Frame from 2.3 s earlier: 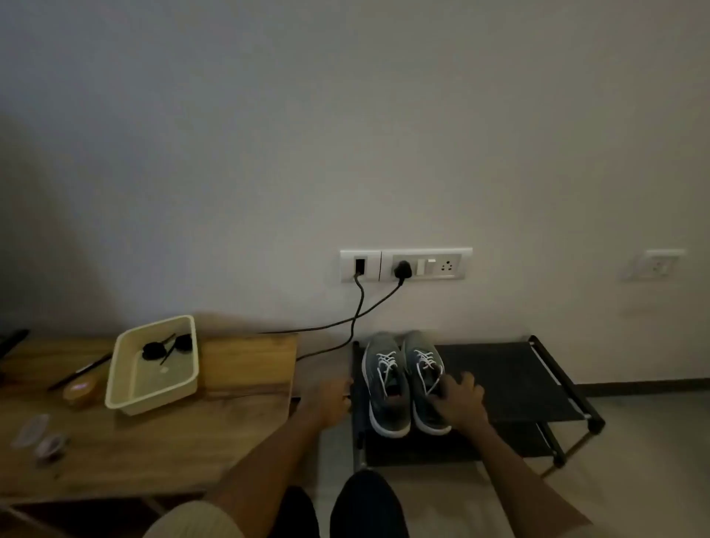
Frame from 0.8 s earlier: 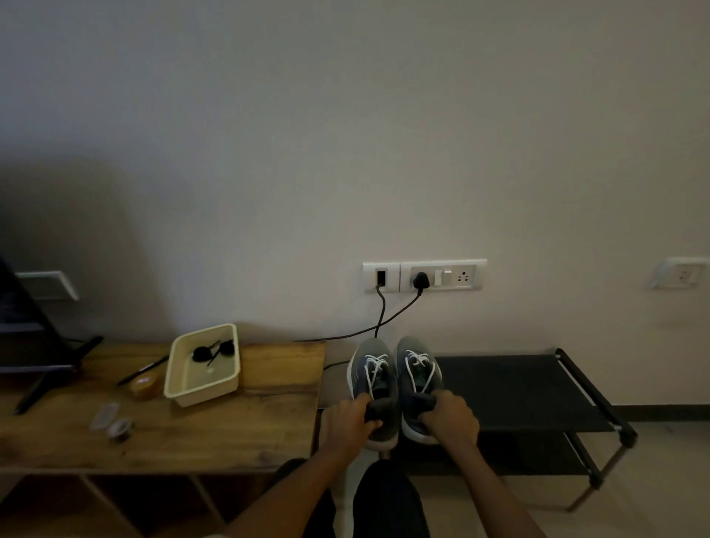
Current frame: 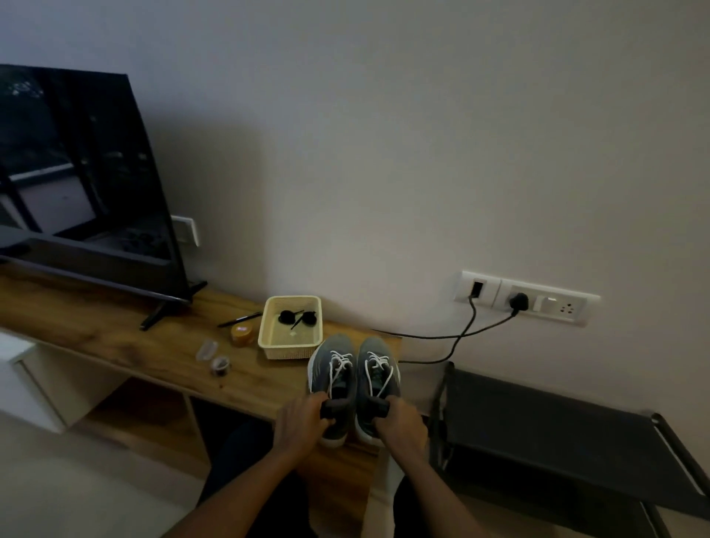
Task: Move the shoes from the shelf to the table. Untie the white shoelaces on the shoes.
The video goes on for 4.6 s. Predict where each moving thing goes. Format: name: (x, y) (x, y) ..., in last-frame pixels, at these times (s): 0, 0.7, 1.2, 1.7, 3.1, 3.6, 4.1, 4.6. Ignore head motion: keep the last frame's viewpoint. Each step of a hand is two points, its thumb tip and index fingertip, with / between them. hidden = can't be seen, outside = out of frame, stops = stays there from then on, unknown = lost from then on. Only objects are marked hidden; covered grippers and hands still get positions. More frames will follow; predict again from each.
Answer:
grey sneaker with white laces: (334, 385) (319, 384) (319, 386) (323, 372) stops
white shoelace: (377, 366) (363, 365) (363, 366) (365, 361) stops
left hand: (335, 413)/(331, 401) (321, 427)/(313, 398) (329, 388)/(330, 373) (346, 363)/(354, 357) (330, 337)/(328, 326) (368, 371)/(367, 363) (355, 353)/(353, 350) (369, 368)/(368, 364)
right hand: (379, 415)/(380, 408) (362, 430)/(362, 408) (384, 384)/(376, 384) (388, 370)/(376, 364) (411, 362)/(412, 349) (372, 370)/(379, 371) stops

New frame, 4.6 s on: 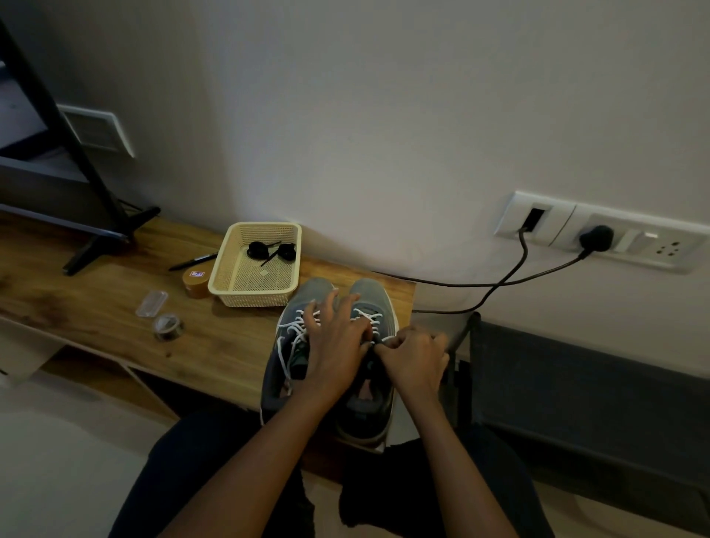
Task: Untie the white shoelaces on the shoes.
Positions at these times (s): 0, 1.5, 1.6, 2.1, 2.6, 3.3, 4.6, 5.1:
left hand: (371, 336)/(370, 330) (373, 339)/(370, 333) (371, 340)/(369, 340) (371, 349)/(368, 338) (362, 344)/(363, 347) (356, 340)/(361, 343) (321, 293)/(315, 279) (348, 340)/(338, 343)
right hand: (379, 338)/(388, 343) (377, 341)/(387, 343) (376, 339)/(387, 343) (378, 341)/(384, 347) (372, 341)/(381, 350) (370, 343)/(381, 337) (372, 338)/(375, 331) (365, 330)/(365, 327)

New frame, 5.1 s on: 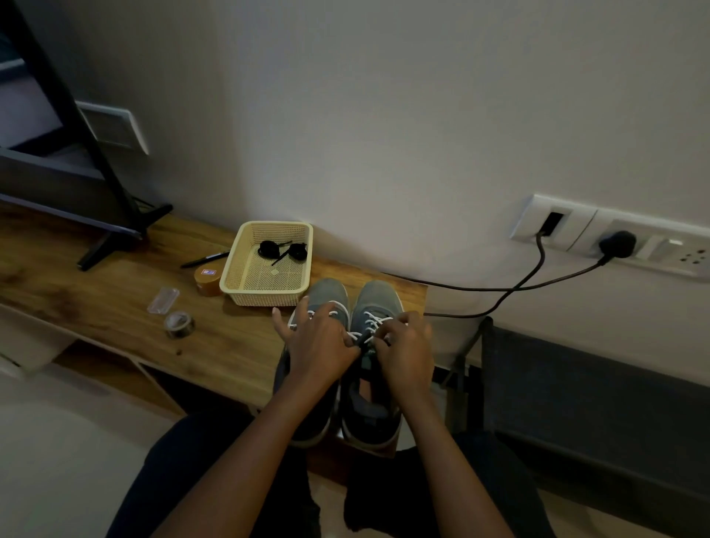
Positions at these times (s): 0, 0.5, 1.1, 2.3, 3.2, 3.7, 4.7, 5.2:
left hand: (360, 342)/(350, 345) (351, 340)/(346, 346) (353, 340)/(347, 345) (354, 341)/(346, 346) (364, 342)/(357, 330) (381, 335)/(381, 320) (371, 318)/(368, 316) (382, 338)/(380, 327)
right hand: (377, 333)/(378, 330) (373, 339)/(371, 333) (374, 344)/(371, 336) (387, 334)/(386, 322) (438, 317)/(439, 311) (384, 343)/(395, 338) (391, 340)/(403, 345) (390, 344)/(401, 342)

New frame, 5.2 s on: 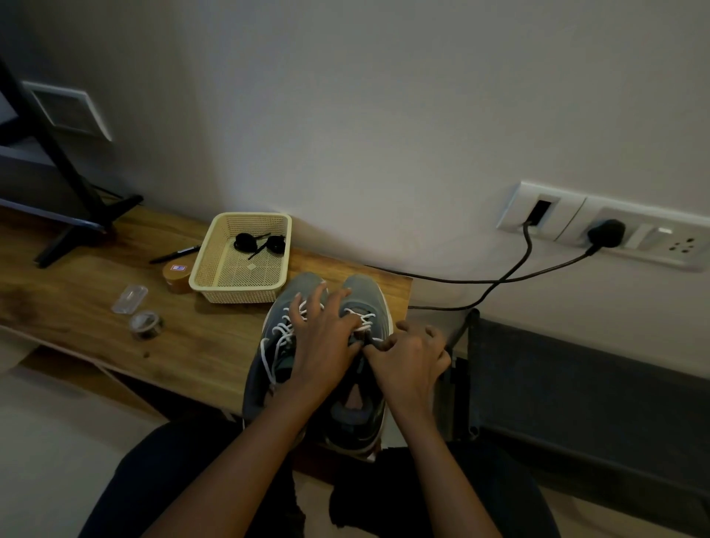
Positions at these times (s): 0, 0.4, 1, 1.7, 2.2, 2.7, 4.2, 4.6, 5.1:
left hand: (361, 335)/(360, 324) (359, 338)/(359, 325) (365, 336)/(366, 316) (348, 316)/(347, 312) (363, 334)/(363, 327) (345, 319)/(352, 318) (350, 335)/(333, 343) (353, 334)/(338, 329) (349, 333)/(335, 338)
right hand: (370, 342)/(382, 339) (370, 340)/(382, 340) (371, 340)/(383, 338) (371, 340)/(381, 341) (370, 340)/(380, 342) (374, 339)/(386, 347) (355, 327)/(353, 329) (359, 320)/(355, 320) (368, 311)/(364, 316)

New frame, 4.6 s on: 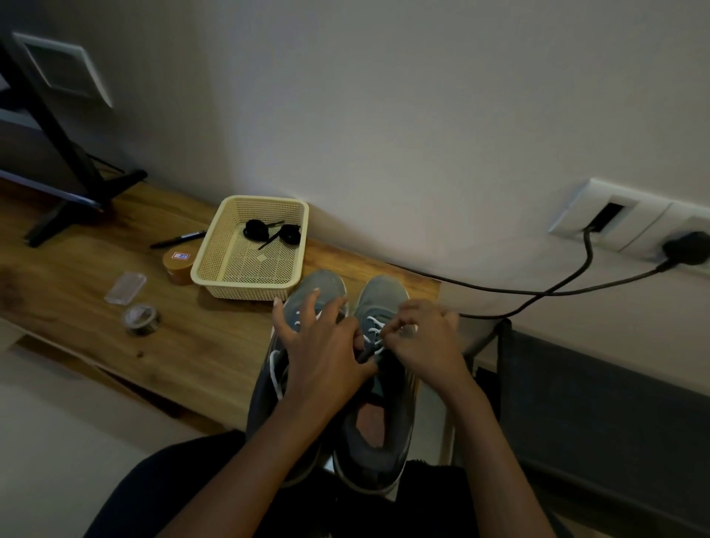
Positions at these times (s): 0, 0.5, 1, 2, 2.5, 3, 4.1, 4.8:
left hand: (378, 350)/(360, 343) (374, 348)/(357, 353) (379, 342)/(356, 355) (373, 349)/(357, 354) (374, 348)/(355, 359) (379, 347)/(362, 334) (376, 343)/(360, 330) (374, 342)/(365, 337)
right hand: (385, 332)/(380, 332) (395, 322)/(391, 328) (376, 333)/(374, 331) (401, 315)/(399, 306) (406, 308)/(408, 308) (375, 343)/(374, 338) (373, 345)/(375, 342) (387, 341)/(380, 348)

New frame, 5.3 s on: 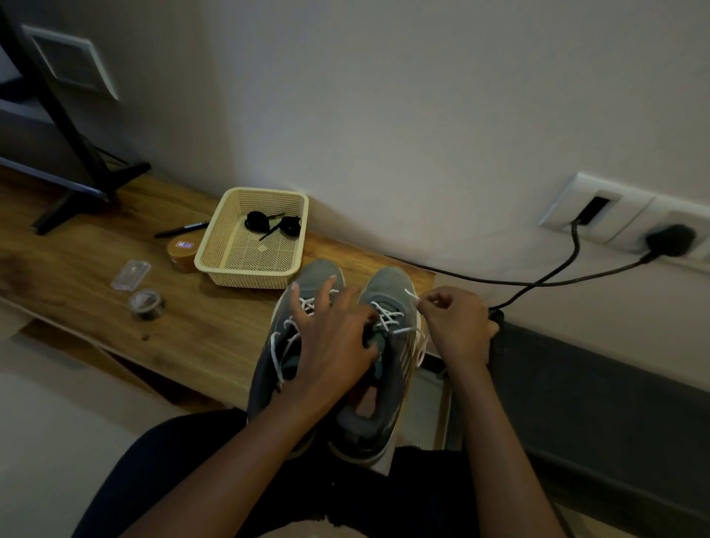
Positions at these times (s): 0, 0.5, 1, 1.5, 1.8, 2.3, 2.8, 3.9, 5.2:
left hand: (380, 334)/(377, 307) (384, 328)/(387, 314) (383, 311)/(383, 306) (385, 323)/(392, 310) (373, 312)/(368, 306) (381, 325)/(393, 312) (365, 301)/(367, 289) (383, 320)/(392, 307) (378, 309)/(379, 297)
right hand: (421, 292)/(416, 296) (387, 326)/(406, 340) (386, 331)/(409, 335) (384, 331)/(400, 331) (388, 329)/(405, 323) (388, 327)/(406, 315) (388, 328)/(413, 310) (386, 327)/(401, 322) (388, 330)/(402, 338)

